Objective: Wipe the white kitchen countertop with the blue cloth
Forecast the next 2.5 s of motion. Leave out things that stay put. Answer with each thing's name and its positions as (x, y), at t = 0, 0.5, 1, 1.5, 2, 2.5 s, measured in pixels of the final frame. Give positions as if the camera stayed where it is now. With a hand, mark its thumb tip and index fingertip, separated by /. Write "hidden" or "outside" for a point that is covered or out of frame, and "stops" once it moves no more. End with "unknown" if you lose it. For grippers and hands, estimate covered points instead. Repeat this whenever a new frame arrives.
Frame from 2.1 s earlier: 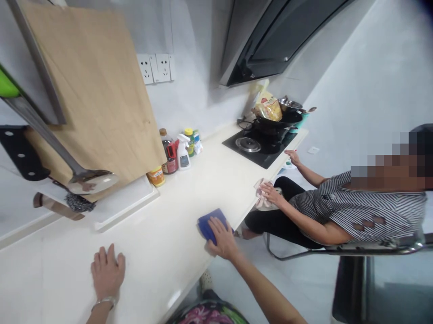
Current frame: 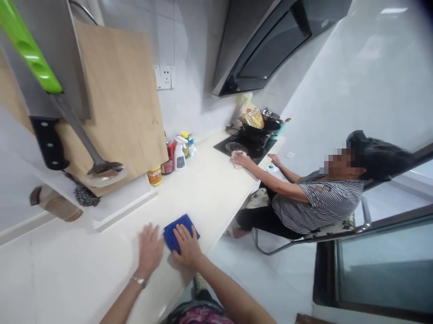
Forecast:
blue cloth: (180, 233) (182, 244) (125, 288) (101, 320) (168, 229) (158, 244)
left hand: (159, 239)/(157, 228) (191, 253)/(194, 239) (136, 292)/(140, 272) (123, 316)/(123, 290) (179, 232)/(181, 219) (168, 249)/(170, 234)
right hand: (172, 253)/(173, 230) (213, 262)/(205, 249) (199, 256)/(194, 244) (191, 245)/(195, 231) (188, 244)/(195, 228) (193, 246)/(197, 231)

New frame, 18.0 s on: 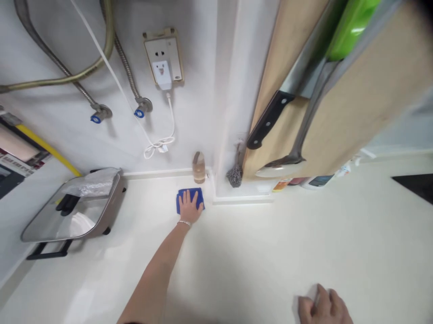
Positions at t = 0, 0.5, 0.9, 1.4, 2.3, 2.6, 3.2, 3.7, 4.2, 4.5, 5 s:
blue cloth: (190, 200) (201, 230) (200, 208) (200, 191) (223, 256) (261, 289) (301, 290) (323, 313) (336, 254) (286, 220) (222, 222)
left hand: (200, 204)/(196, 192) (212, 234)/(209, 218) (209, 211)/(206, 199) (207, 193)/(206, 184) (235, 268)/(231, 246) (279, 317)/(278, 284) (244, 275)/(243, 257) (171, 279)/(159, 266) (174, 278)/(160, 264) (172, 278)/(159, 264) (170, 280)/(158, 268)
right hand: (309, 299)/(322, 283) (309, 302)/(321, 285) (309, 299)/(324, 285) (308, 296)/(319, 282) (311, 297)/(324, 283) (313, 298)/(324, 284) (295, 291)/(295, 269) (319, 319)/(304, 288) (330, 259)/(325, 238) (280, 223)/(280, 210) (217, 229)/(213, 214)

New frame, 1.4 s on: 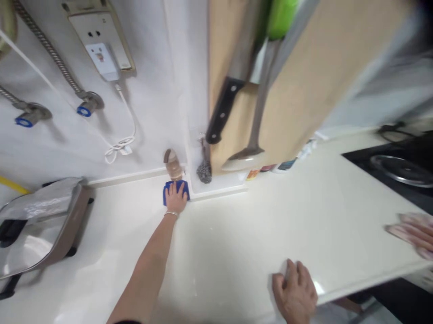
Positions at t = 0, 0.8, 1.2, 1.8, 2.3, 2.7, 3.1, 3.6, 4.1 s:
blue cloth: (176, 192) (202, 255) (240, 279) (273, 272) (293, 287) (300, 231) (259, 207) (201, 220) (179, 220)
left hand: (184, 193)/(182, 184) (214, 265)/(210, 244) (256, 302)/(254, 271) (223, 271)/(222, 252) (150, 292)/(136, 281) (152, 291)/(136, 280) (151, 291)/(135, 280) (148, 294)/(135, 284) (150, 297)/(136, 286)
right hand: (280, 275)/(288, 260) (283, 275)/(292, 260) (284, 276)/(292, 261) (268, 274)/(267, 254) (289, 294)/(276, 269) (296, 236)/(291, 219) (254, 212)/(253, 199) (195, 228)/(191, 214) (175, 228)/(168, 217)

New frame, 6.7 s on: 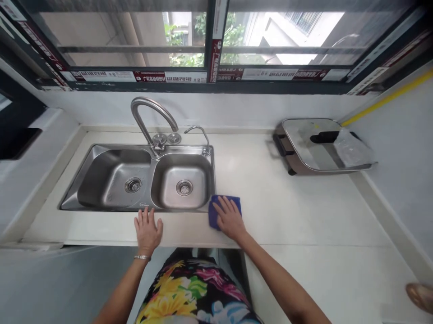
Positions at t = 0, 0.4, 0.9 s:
blue cloth: (225, 212) (230, 226) (224, 186)
right hand: (220, 216)/(214, 203) (224, 229)/(221, 214) (218, 190)/(215, 179)

